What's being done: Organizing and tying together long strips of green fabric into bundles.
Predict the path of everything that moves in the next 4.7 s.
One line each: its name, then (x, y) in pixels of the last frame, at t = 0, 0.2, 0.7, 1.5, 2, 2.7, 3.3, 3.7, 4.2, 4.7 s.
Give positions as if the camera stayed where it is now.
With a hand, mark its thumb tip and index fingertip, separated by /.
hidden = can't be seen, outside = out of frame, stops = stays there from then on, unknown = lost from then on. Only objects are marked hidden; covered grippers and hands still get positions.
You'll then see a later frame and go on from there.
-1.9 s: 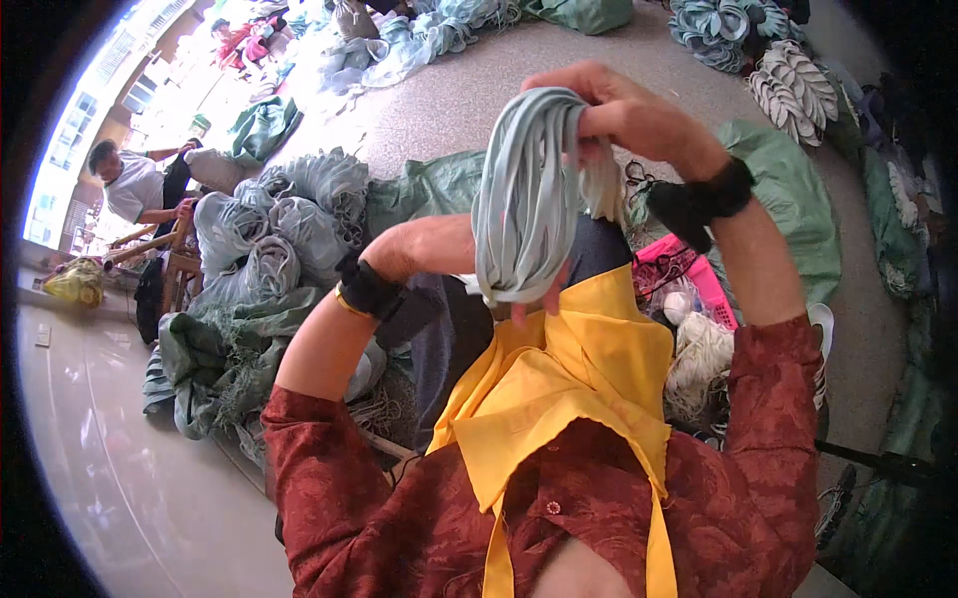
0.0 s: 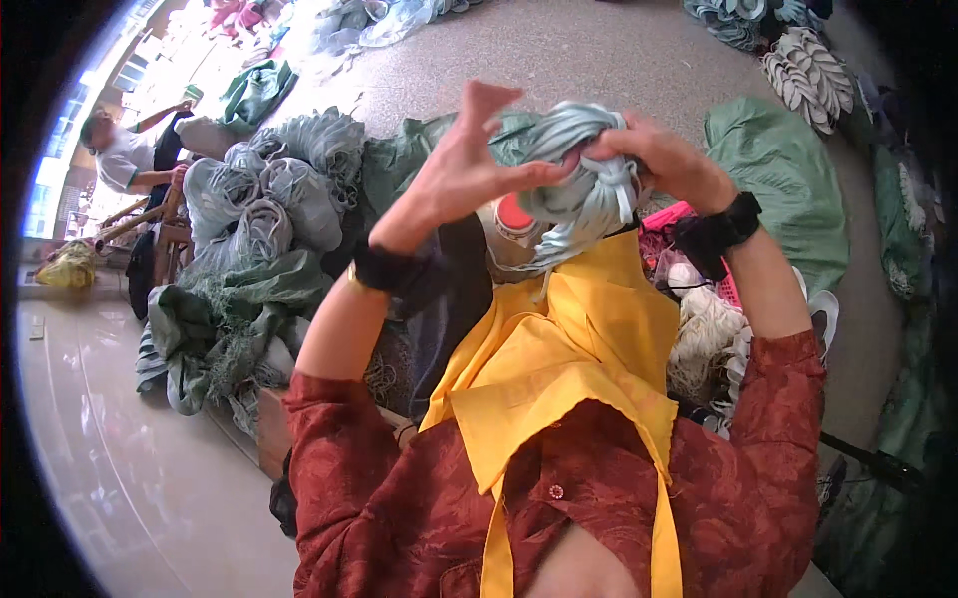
bundle of pale green fabric strips: (584, 176) (562, 197) (556, 192) (562, 194) (568, 210) (547, 186) (547, 194) (546, 178) (548, 168) (546, 163)
left hand: (550, 167)/(517, 94) (558, 209)/(564, 135) (513, 139)/(550, 130) (547, 191)/(601, 173) (566, 225)/(595, 196) (590, 191)/(586, 172) (591, 193)/(585, 160) (572, 182)/(568, 135) (553, 187)/(550, 170) (557, 191)/(548, 182)
right hand: (597, 153)/(575, 155) (585, 168)/(577, 161) (592, 174)/(583, 180) (580, 169)/(568, 165) (581, 178)/(571, 174) (549, 169)/(554, 159) (549, 179)/(544, 156) (591, 178)/(572, 142) (584, 185)/(578, 146) (559, 184)/(576, 159)

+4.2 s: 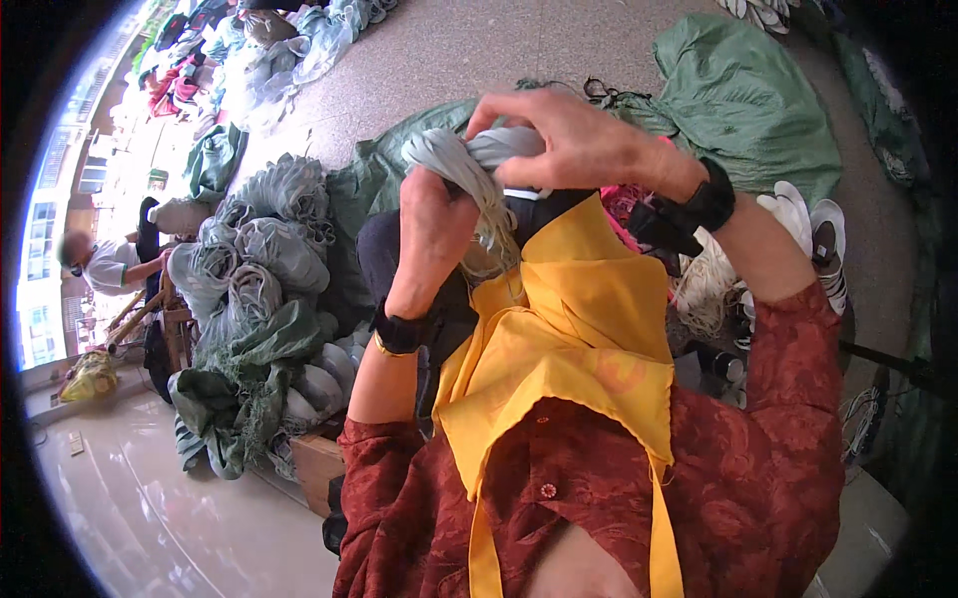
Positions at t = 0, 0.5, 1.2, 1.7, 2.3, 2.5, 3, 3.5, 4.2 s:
bundle of pale green fabric strips: (467, 167) (468, 161) (495, 186) (443, 177) (430, 177) (427, 178) (446, 207) (400, 194) (397, 184)
left hand: (483, 182)/(475, 165) (490, 184)/(480, 177) (475, 190)/(479, 178) (401, 155)/(414, 146) (375, 153)/(385, 148) (361, 157)/(369, 151) (397, 198)/(394, 173) (352, 168)/(359, 164) (329, 157)/(327, 144)
right hand: (503, 175)/(487, 134) (485, 179)/(497, 146) (497, 146)/(511, 146) (491, 173)/(505, 149) (471, 221)/(466, 203) (481, 225)/(480, 203) (499, 232)/(484, 217) (450, 263)/(465, 230) (478, 246)/(494, 233)

